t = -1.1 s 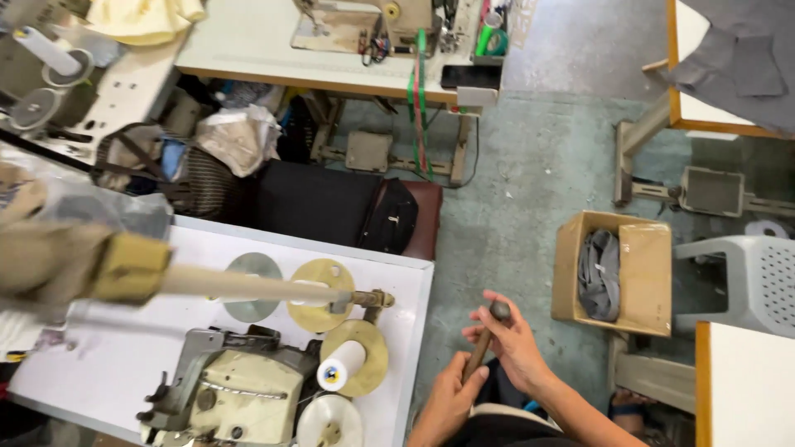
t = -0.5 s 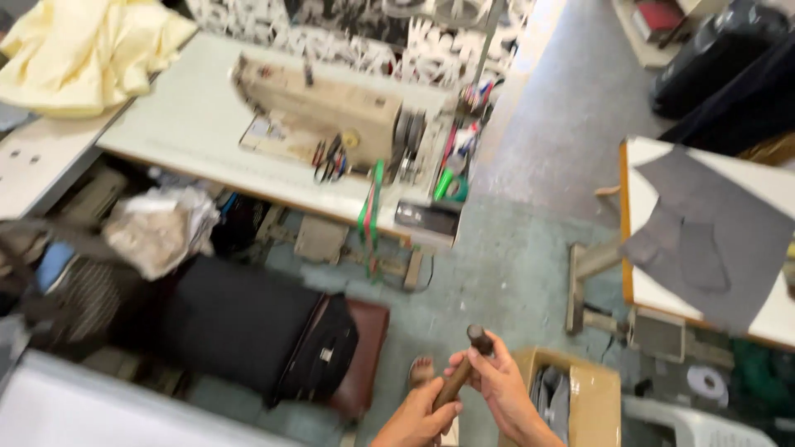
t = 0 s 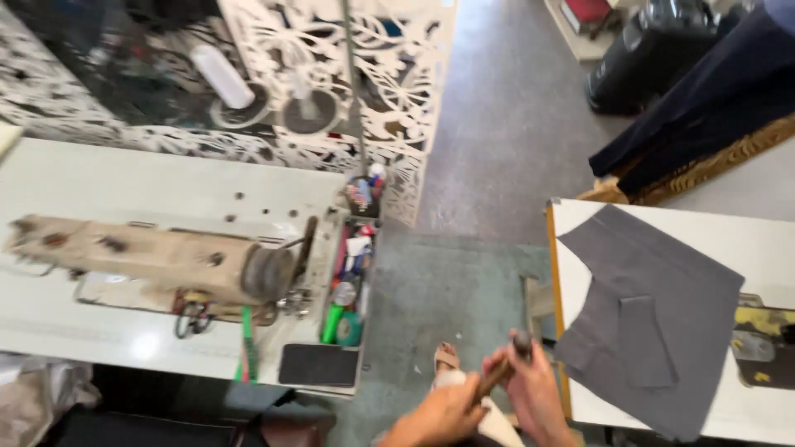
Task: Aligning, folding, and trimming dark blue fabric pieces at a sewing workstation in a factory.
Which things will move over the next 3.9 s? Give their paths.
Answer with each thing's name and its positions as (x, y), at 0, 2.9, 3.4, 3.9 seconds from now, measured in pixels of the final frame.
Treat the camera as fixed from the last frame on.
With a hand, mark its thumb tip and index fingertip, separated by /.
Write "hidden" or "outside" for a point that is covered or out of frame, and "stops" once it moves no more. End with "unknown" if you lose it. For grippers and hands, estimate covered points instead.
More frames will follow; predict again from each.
small wooden-handled hammer: (496, 372) (462, 51) (467, 82) (488, 46)
right hand: (509, 349)/(511, 337) (454, 36)/(456, 32) (452, 84)/(451, 83) (470, 34)/(471, 29)

